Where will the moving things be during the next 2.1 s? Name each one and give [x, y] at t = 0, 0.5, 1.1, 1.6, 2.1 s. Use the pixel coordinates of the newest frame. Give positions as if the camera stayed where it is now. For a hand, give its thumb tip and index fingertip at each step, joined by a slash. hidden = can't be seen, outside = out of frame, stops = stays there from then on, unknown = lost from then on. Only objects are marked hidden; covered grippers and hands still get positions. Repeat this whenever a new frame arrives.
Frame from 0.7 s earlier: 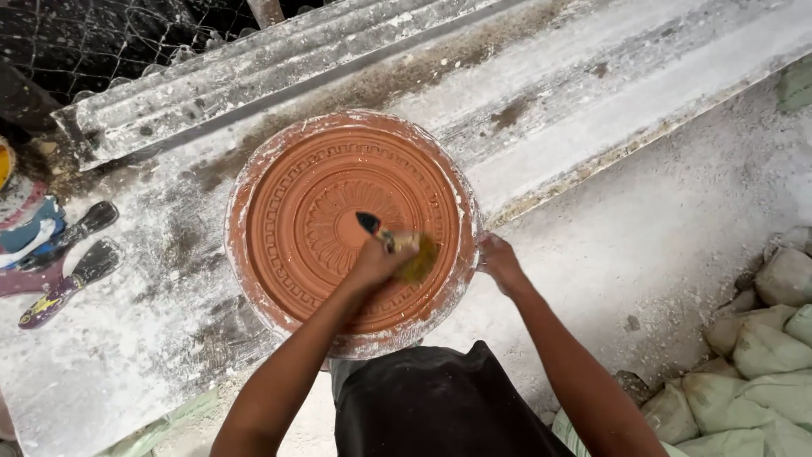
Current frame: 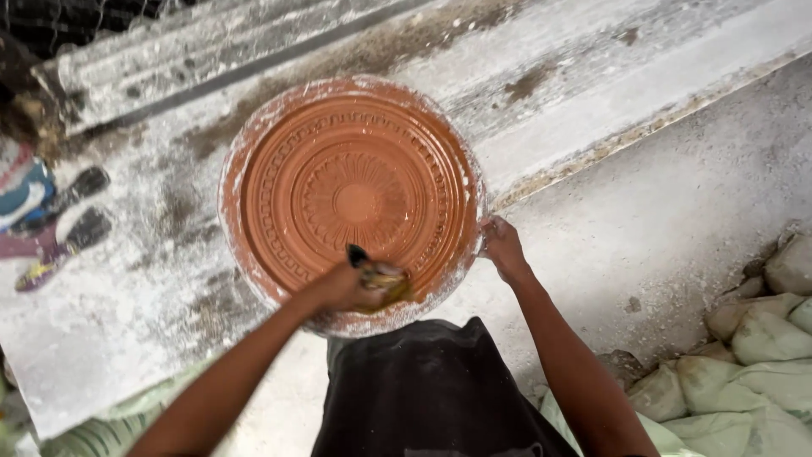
paintbrush with dark-tipped handle: [377, 274] [347, 233] [290, 180] [279, 183] [284, 130]
round terracotta-colored patterned mold: [354, 204] [361, 198] [372, 202] stops
left hand: [382, 300]/[396, 268] [356, 233]/[340, 249] [284, 190]/[289, 166] [281, 185]/[269, 163] [293, 139]/[266, 117]
right hand: [483, 220]/[476, 225] [485, 214]/[478, 216] [494, 216]/[485, 227] [487, 229]/[480, 239] [492, 185]/[486, 187]

